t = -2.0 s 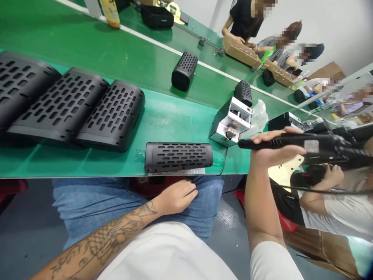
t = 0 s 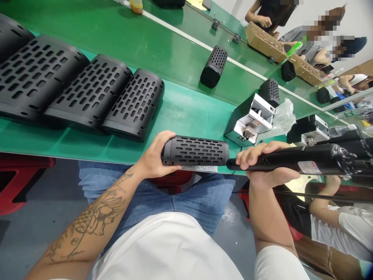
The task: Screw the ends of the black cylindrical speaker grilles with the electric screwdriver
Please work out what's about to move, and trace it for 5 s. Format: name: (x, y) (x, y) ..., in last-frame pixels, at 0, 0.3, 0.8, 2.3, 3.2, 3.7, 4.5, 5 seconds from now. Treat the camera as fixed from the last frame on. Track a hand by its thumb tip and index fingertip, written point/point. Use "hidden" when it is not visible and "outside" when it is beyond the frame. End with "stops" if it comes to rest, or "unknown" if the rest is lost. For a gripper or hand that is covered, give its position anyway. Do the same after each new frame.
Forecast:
black electric screwdriver: (291, 161) (285, 163) (279, 158) (305, 166) (249, 158) (305, 116) (288, 127) (333, 152)
left hand: (180, 165)/(176, 135) (180, 166)/(176, 134) (179, 165)/(175, 133) (180, 164)/(177, 134) (183, 166)/(178, 134) (182, 166)/(178, 136) (182, 166)/(179, 136) (188, 168)/(190, 150)
right hand: (298, 175)/(264, 153) (275, 183)/(255, 153) (271, 186)/(246, 154) (331, 198)/(279, 147) (237, 184)/(220, 159) (318, 104)/(296, 108) (301, 115)/(283, 119) outside/(317, 132)

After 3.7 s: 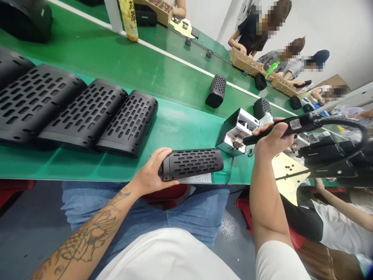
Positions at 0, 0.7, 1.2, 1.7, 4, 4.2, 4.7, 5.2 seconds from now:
black electric screwdriver: (281, 130) (270, 139) (302, 162) (301, 227) (240, 231) (214, 211) (198, 187) (203, 192)
left hand: (177, 180)/(172, 151) (176, 180)/(173, 150) (182, 182)/(184, 164) (195, 184)/(198, 185) (171, 191)/(159, 165) (178, 187)/(172, 150) (178, 187)/(179, 154) (180, 186)/(181, 154)
right hand: (288, 121)/(273, 123) (278, 129)/(265, 131) (330, 158)/(289, 145) outside/(313, 213) outside/(220, 202) (229, 238)/(194, 186) (199, 222)/(174, 185) (173, 215)/(180, 177)

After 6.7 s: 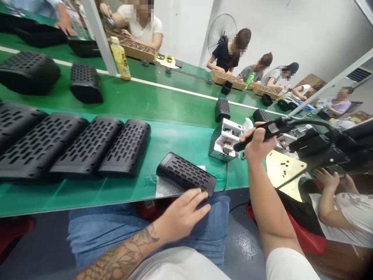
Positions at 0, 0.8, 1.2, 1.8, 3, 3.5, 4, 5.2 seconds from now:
black electric screwdriver: (263, 132) (268, 155) (248, 161) (238, 157) (249, 137) (235, 168) (222, 169) (230, 153)
black cylindrical speaker with slotted grille: (186, 174) (187, 169) (185, 171) (187, 171) (185, 170) (179, 174) (175, 176) (179, 174)
left hand: (199, 212)/(211, 207) (182, 184)/(188, 158) (182, 185)/(189, 159) (182, 186)/(189, 159) (174, 176)/(176, 160) (174, 190)/(166, 161) stops
right hand: (264, 125)/(258, 126) (270, 160)/(252, 148) (246, 167)/(234, 156) (227, 166)/(222, 159) (245, 131)/(241, 134) (234, 176)/(220, 161) (218, 177)/(209, 163) (221, 156)/(214, 152)

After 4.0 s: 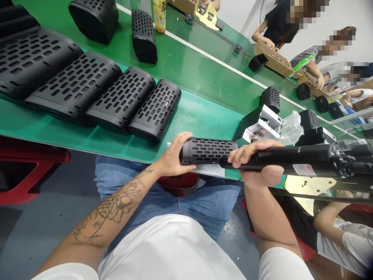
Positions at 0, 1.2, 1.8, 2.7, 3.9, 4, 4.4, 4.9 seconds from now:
black electric screwdriver: (283, 160) (294, 144) (305, 135) (233, 158) (309, 128) (296, 130) (320, 136) (300, 139)
black cylindrical speaker with slotted grille: (209, 152) (210, 152) (214, 153) (206, 154) (229, 92) (229, 82) (233, 68) (232, 81)
black cylindrical speaker with slotted grille: (144, 36) (144, 36) (144, 36) (144, 36) (144, 36) (144, 36) (144, 36) (185, 28)
left hand: (193, 164)/(193, 134) (193, 166)/(191, 134) (193, 169)/(194, 136) (199, 172)/(200, 139) (215, 112)/(196, 97) (220, 100)/(202, 87) (224, 83)/(211, 74) (183, 64)/(157, 41)
right hand: (277, 168)/(258, 149) (283, 144)/(263, 138) (307, 124)/(297, 127) (205, 168)/(212, 158) (300, 116)/(294, 122) (291, 119)/(286, 125) (301, 126)/(298, 128) (283, 133)/(283, 134)

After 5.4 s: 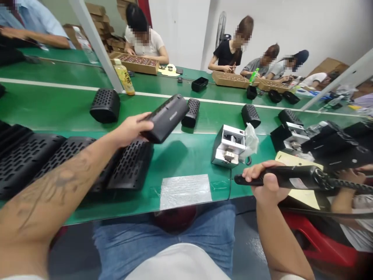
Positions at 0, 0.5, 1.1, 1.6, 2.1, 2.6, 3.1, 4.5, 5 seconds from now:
black electric screwdriver: (283, 177) (292, 215) (246, 198) (233, 188) (232, 193) (249, 181) (250, 146) (206, 198) (210, 192)
black cylindrical speaker with slotted grille: (166, 119) (186, 190) (187, 190) (187, 190) (187, 189) (186, 189) (189, 185) stops
left hand: (157, 122)/(154, 116) (160, 211)/(183, 181) (162, 210)/(183, 179) (163, 210)/(183, 180) (164, 212)/(184, 179) (168, 206)/(170, 173) (176, 205)/(167, 174) stops
right hand: (265, 172)/(264, 167) (280, 217)/(270, 198) (227, 199)/(230, 192) (214, 191)/(221, 185) (210, 206)/(217, 194) (231, 181)/(231, 174) (238, 140)/(241, 143) (184, 204)/(197, 198) (191, 196)/(199, 189)

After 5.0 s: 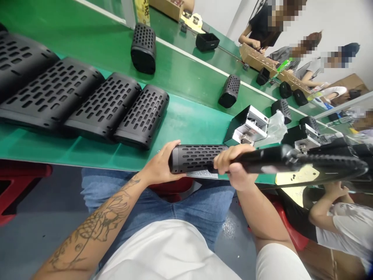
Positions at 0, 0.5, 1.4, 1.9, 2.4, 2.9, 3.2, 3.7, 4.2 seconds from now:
black electric screwdriver: (256, 162) (286, 131) (217, 164) (216, 164) (296, 149) (281, 131) (307, 156) (277, 161) (270, 160)
black cylindrical speaker with slotted grille: (199, 159) (199, 157) (199, 157) (195, 157) (191, 157) (200, 158) (197, 153) stops
left hand: (184, 174)/(181, 141) (182, 172)/(179, 142) (187, 175)/(185, 141) (188, 174)/(185, 140) (191, 191)/(172, 170) (195, 169)/(207, 147) (197, 170)/(203, 142) stops
right hand: (233, 162)/(234, 158) (272, 120)/(272, 128) (186, 174)/(196, 161) (179, 180)/(194, 165) (268, 138)/(264, 132) (271, 120)/(271, 125) (293, 143)/(288, 143) (252, 155)/(254, 155) (245, 161)/(247, 160)

